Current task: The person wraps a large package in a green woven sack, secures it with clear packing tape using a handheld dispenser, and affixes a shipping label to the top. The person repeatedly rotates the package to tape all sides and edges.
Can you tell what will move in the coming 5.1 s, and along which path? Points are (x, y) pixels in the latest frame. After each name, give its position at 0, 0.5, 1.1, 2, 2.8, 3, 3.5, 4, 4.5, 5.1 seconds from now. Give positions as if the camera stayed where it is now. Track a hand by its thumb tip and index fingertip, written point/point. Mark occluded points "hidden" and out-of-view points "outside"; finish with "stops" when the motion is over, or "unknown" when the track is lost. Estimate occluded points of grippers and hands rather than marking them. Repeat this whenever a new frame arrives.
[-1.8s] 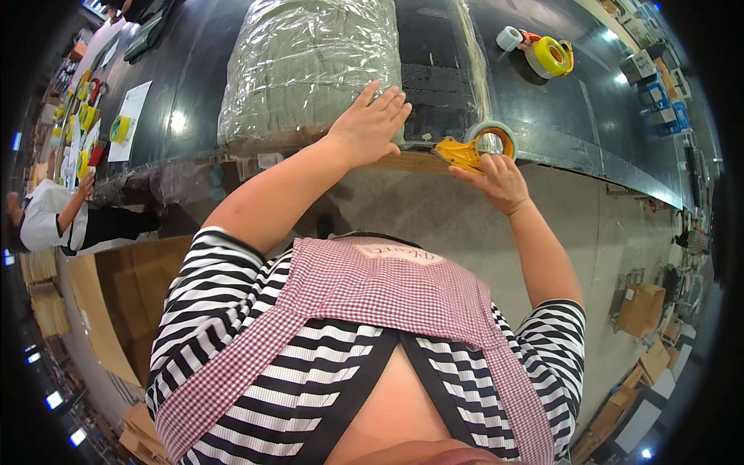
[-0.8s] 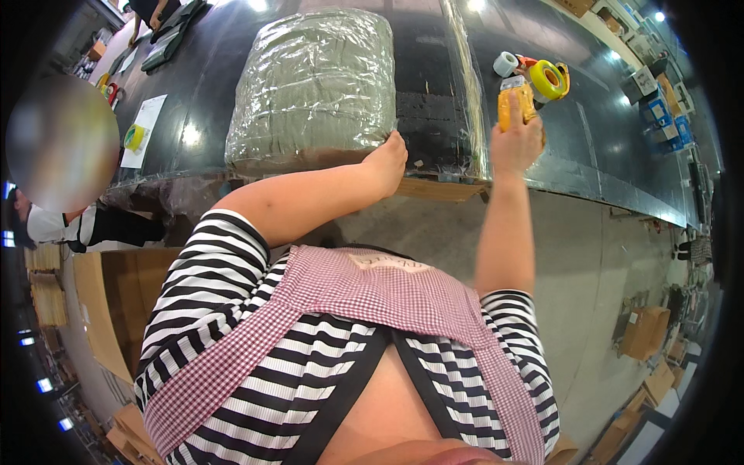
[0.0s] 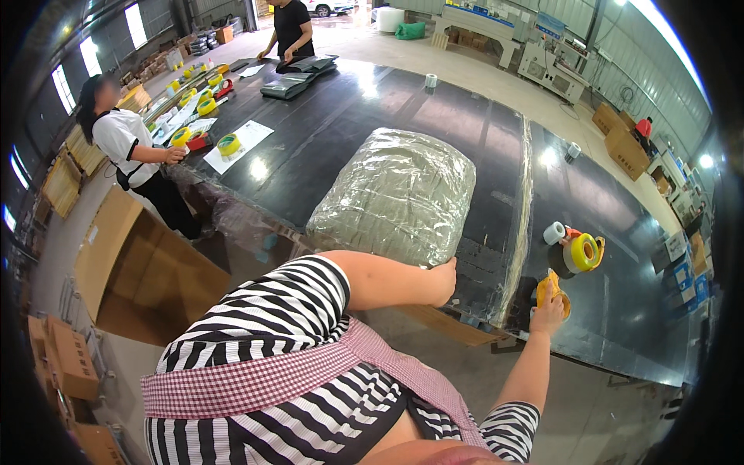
green tape-wrapped package: (395, 198) (395, 198) (395, 198) (395, 198) (434, 211) (438, 216) (440, 217) (429, 197) stops
left hand: (436, 299)/(440, 286) (431, 298)/(442, 286) (371, 288)/(363, 278) (287, 204)/(296, 207) (420, 181)/(433, 156) (455, 196)/(463, 172) (451, 207)/(461, 185) (228, 187)/(225, 182) (229, 167)/(232, 155) (222, 158)/(220, 156)
right hand: (537, 311)/(552, 282) (503, 308)/(523, 290) (399, 321)/(397, 306) (457, 295)/(452, 298) (516, 190)/(530, 182) (469, 206)/(490, 187) (463, 214)/(481, 199) (466, 213)/(481, 199) (261, 163)/(265, 158) (247, 166)/(257, 150)

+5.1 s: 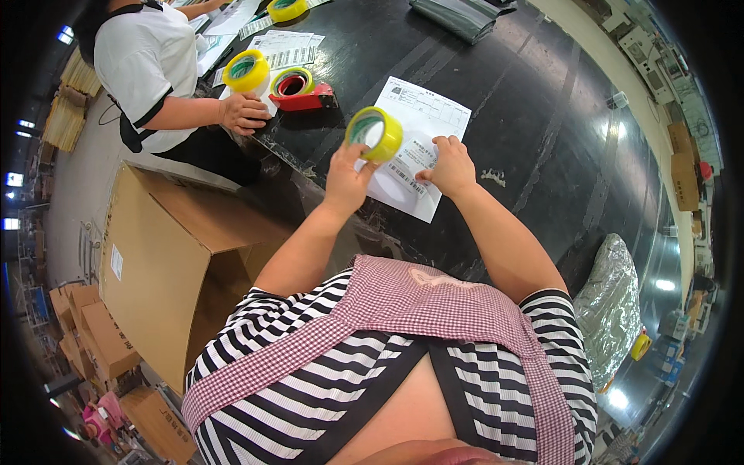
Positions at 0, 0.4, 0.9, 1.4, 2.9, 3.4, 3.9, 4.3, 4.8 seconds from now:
white shipping label: (410, 165) (418, 172) (437, 180) (445, 188) (410, 215) (403, 209) (397, 202) (530, 222) (591, 302)
black marker pen: hidden hidden hidden hidden hidden (225, 62) (311, 86) (486, 176) (551, 244)
left hand: (379, 162)/(370, 152) (377, 165)/(370, 153) (379, 169)/(380, 151) (428, 190)/(426, 160) (237, 55)/(234, 54) (221, 73)/(221, 76) (391, 14)/(403, 1) (483, 197)/(484, 204) (535, 284)/(540, 274)
right hand: (421, 177)/(437, 146) (426, 186)/(442, 157) (438, 193)/(456, 159) (447, 197)/(456, 164) (432, 215)/(430, 210) (414, 239)/(411, 225) (412, 226)/(410, 213) (539, 225)/(538, 224) (592, 281)/(592, 275)

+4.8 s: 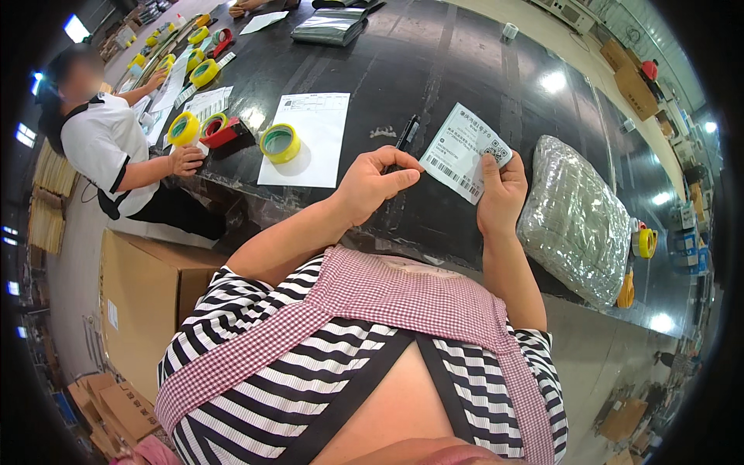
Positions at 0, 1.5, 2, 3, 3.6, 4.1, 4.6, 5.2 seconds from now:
white shipping label: (465, 152) (565, 264) (567, 275) (547, 265) (585, 286) (602, 328) (616, 330) (673, 293)
black marker pen: (407, 135) (564, 222) (563, 231) (551, 240) (397, 269) (440, 307) (518, 293) (624, 260)
light blue label backing: hidden hidden hidden (511, 237) (415, 296) (460, 296) hidden hidden
left hand: (414, 176)/(418, 168) (560, 255)/(560, 257) (563, 270)/(561, 267) (538, 277)/(535, 274) (388, 297)/(388, 295) (452, 302)/(452, 303) (511, 274)/(514, 277) (617, 288)/(609, 285)
right hand: (488, 154)/(486, 150) (568, 271)/(574, 257) (567, 272)/(569, 262) (546, 259)/(541, 252) (599, 299)/(594, 289) (611, 345)/(610, 334) (625, 345)/(623, 334) (660, 305)/(661, 305)

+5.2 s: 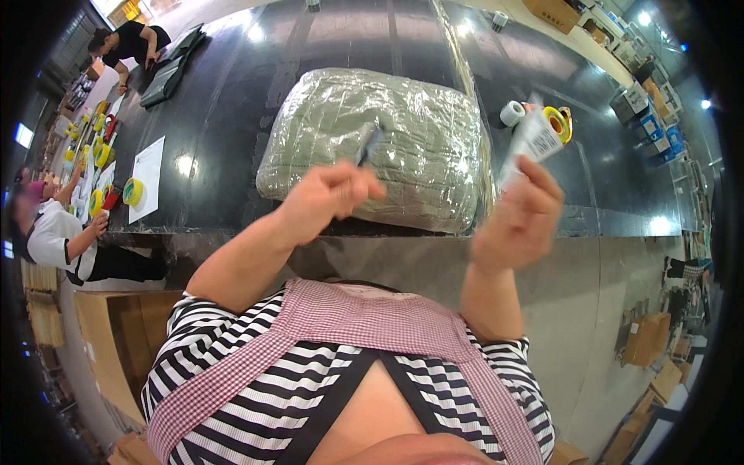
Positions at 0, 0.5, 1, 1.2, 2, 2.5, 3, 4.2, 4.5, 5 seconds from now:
orange tape dispenser: (534, 195) (534, 195) (534, 195) (534, 195) (534, 195) (534, 195) (534, 195) (534, 195) (532, 192) (515, 148)
white shipping label: (531, 145) (373, 95) (389, 100) (395, 96) (392, 100) (380, 93) (383, 99) stops
black marker pen: (370, 145) (339, 60) (367, 63) (371, 60) (366, 65) (374, 67) (321, 49) (256, 153) (258, 156) hidden
left hand: (364, 191)/(374, 192) (361, 91)/(367, 90) (377, 89)/(366, 97) (381, 84)/(368, 91) (379, 93)/(365, 95) (377, 109)/(375, 79) (342, 79)/(329, 63) (255, 165)/(252, 148) (259, 165)/(257, 150) (384, 100)/(393, 92)
right hand: (512, 183)/(515, 182) (400, 129)/(426, 106) (409, 100)/(422, 93) (411, 94)/(424, 87) (403, 101)/(421, 89) (384, 113)/(396, 82) (372, 91)/(394, 59) (534, 166)/(540, 159) (526, 207)/(543, 200) (529, 166)/(523, 164)

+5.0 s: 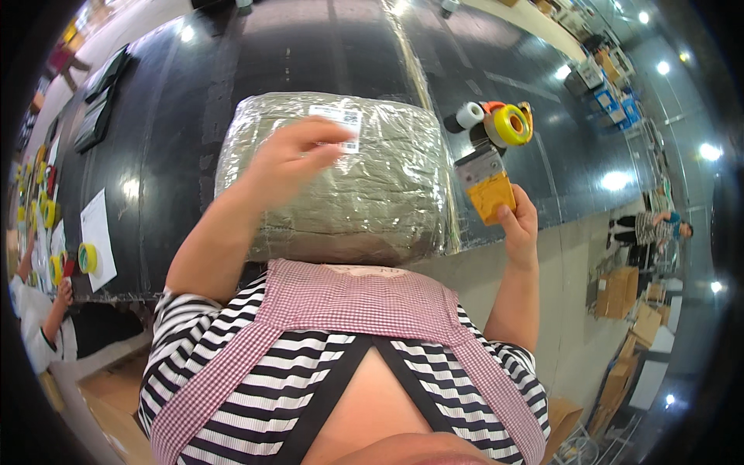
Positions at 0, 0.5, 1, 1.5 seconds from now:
orange tape dispenser: (488, 188) (400, 191) (462, 116) (451, 110)
left hand: (341, 151)/(349, 134) (362, 150)/(368, 159) (272, 85)/(273, 91) (279, 105)/(271, 97)
right hand: (502, 203)/(492, 194) (422, 220)/(439, 149) (488, 137)/(463, 103) (467, 116)/(440, 101)

